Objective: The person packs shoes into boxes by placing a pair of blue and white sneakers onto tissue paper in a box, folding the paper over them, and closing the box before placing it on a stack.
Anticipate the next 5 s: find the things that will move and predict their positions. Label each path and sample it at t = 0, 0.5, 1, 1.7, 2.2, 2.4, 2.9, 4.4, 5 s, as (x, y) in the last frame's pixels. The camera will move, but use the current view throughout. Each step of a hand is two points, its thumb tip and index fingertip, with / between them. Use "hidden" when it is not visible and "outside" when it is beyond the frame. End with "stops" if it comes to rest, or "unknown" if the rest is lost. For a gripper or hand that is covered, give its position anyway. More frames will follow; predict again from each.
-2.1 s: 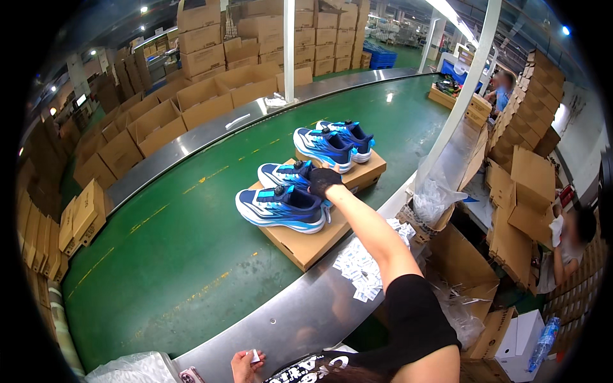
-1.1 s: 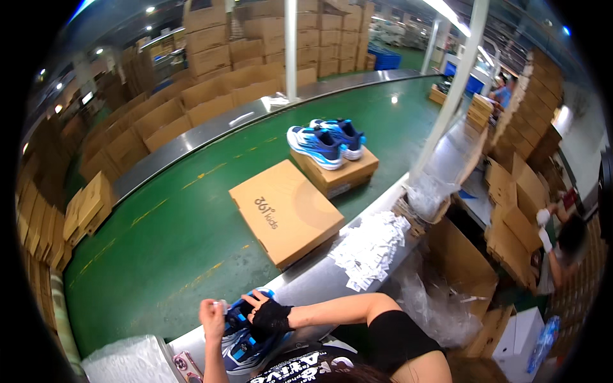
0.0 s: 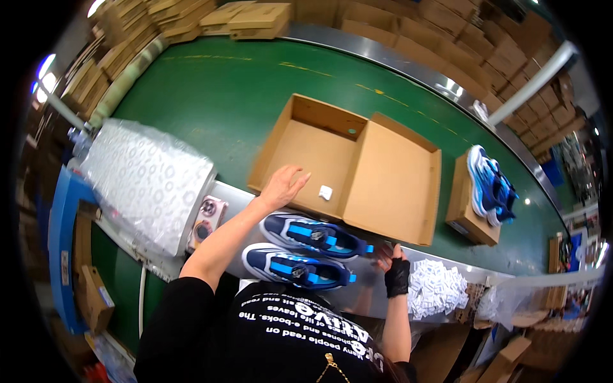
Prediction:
blue and white sneaker: (299, 269) (299, 269) (299, 269) (299, 269) (299, 269) (293, 269) (337, 162) hidden hidden
blue and white sneaker: (314, 237) (314, 237) (314, 237) (314, 237) (314, 237) (314, 237) (314, 237) (304, 170) (333, 158)
brown 361 kids shoebox: (340, 172) (330, 172) (336, 169) (391, 123) (391, 123) (391, 123) (391, 123) (391, 123) (355, 164)
white patterned tissue paper sheet: (148, 182) (141, 176) (132, 168) (399, 169) (393, 181) (396, 189) (363, 164) (339, 143) (339, 143)
left hand: (307, 178)/(300, 171) (173, 200)/(164, 194) (132, 146)/(133, 151) (267, 154)/(270, 130) (240, 146)/(244, 145) (262, 157)/(265, 158) (234, 140)/(236, 135) (279, 185)/(271, 159) (310, 157)/(312, 163)
right hand: (398, 246)/(391, 245) (378, 243)/(380, 231) (313, 213)/(302, 200) (455, 214)/(461, 217) (381, 260)/(385, 258) (310, 293)/(315, 292) (331, 163)/(341, 164) (333, 238)/(327, 221) (364, 213)/(368, 212)

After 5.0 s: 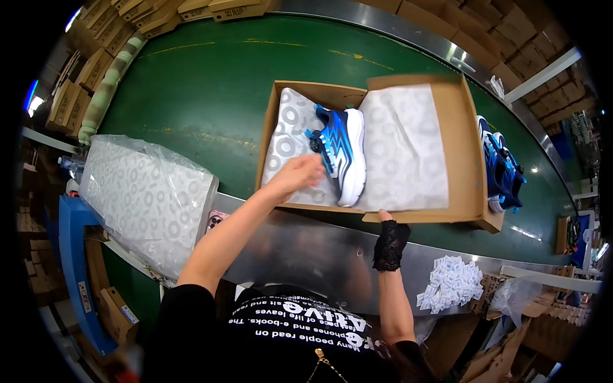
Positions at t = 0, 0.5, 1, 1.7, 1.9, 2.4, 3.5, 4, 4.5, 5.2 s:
brown 361 kids shoebox: (364, 153) (324, 147) (264, 136) (135, 307) (132, 314) hidden hidden hidden hidden hidden
blue and white sneaker: (492, 168) (492, 168) (492, 168) (492, 168) (492, 168) (483, 160) (314, 278) stops
blue and white sneaker: (511, 172) (511, 172) (511, 172) (511, 172) (511, 172) (507, 168) (336, 248) stops
brown 361 kids shoebox: (490, 220) (490, 220) (490, 220) (490, 220) (490, 220) (490, 220) (471, 188) (447, 199) (437, 182) (364, 153)
left hand: (315, 158)/(317, 161) (277, 156)/(279, 160) (173, 173)/(207, 164) (134, 308)/(151, 303) (133, 285)/(148, 287) (154, 232)/(160, 226) (381, 228)/(381, 200) (370, 182)/(366, 154) (373, 189)/(379, 167) (255, 159)/(256, 158)
right hand: (378, 213)/(381, 210) (361, 208)/(346, 184) (380, 195)/(389, 169) (370, 239)/(376, 219) (449, 194)/(462, 186) (476, 186)/(484, 182) (428, 208)/(447, 186) (408, 237)/(446, 217) (401, 223)/(430, 201) (435, 253)/(441, 251)

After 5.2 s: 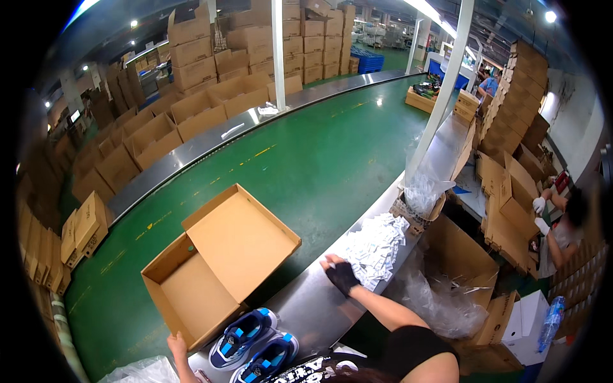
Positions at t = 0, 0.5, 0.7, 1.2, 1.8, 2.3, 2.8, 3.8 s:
blue and white sneaker: (266, 360) (266, 360) (266, 360) (266, 360) (266, 360) (266, 360) (266, 360) (198, 267)
brown 361 kids shoebox: (218, 266) (234, 253) (229, 255) stops
small white desiccant packet: hidden (350, 281) (344, 279) (252, 272) (207, 287) hidden hidden hidden
white patterned tissue paper sheet: (142, 372) (142, 372) (142, 372) outside (155, 378) (178, 244) (249, 233) (185, 280)
left hand: (176, 332)/(177, 331) (183, 324)/(187, 322) (163, 366)/(162, 363) outside outside (191, 278)/(181, 264) (162, 331)/(144, 331) (136, 326)/(142, 326)
right hand: (319, 262)/(324, 255) (346, 290)/(348, 284) (346, 290)/(348, 285) (250, 264)/(255, 264) (293, 307)/(289, 289) (225, 242)/(234, 238) (343, 195)/(350, 197) (213, 279)/(219, 282)

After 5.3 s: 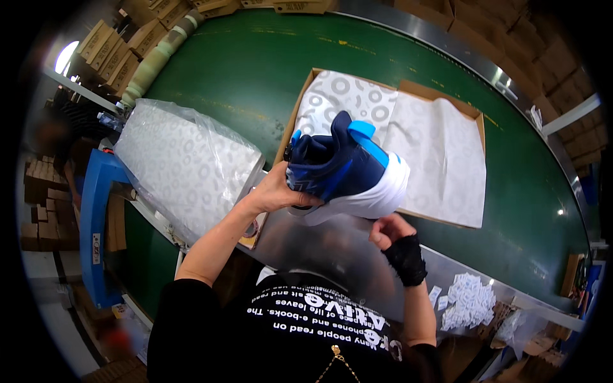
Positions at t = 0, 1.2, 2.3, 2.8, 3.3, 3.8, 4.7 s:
brown 361 kids shoebox: (388, 144) (357, 136) (146, 226) (134, 290) hidden hidden hidden
left hand: (319, 203)/(321, 169) (313, 140)/(313, 150) (138, 268)/(155, 245) (299, 235)/(289, 219) (308, 230)/(301, 207) (306, 230)/(304, 205) (314, 230)/(318, 210)
right hand: (373, 237)/(374, 218) (393, 193)/(382, 169) (419, 243)/(432, 231) (418, 263)/(425, 255) (410, 265)/(415, 262) (414, 263)/(419, 260) (297, 337)/(301, 337)

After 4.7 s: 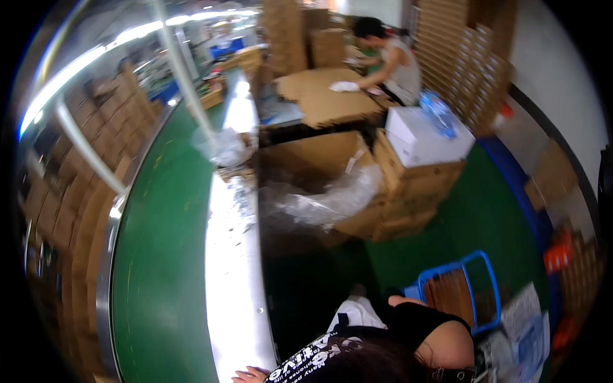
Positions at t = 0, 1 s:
left hand: (253, 363)/(238, 366) (339, 216)/(335, 219)
right hand: (384, 302)/(385, 297) (398, 281)/(400, 280)

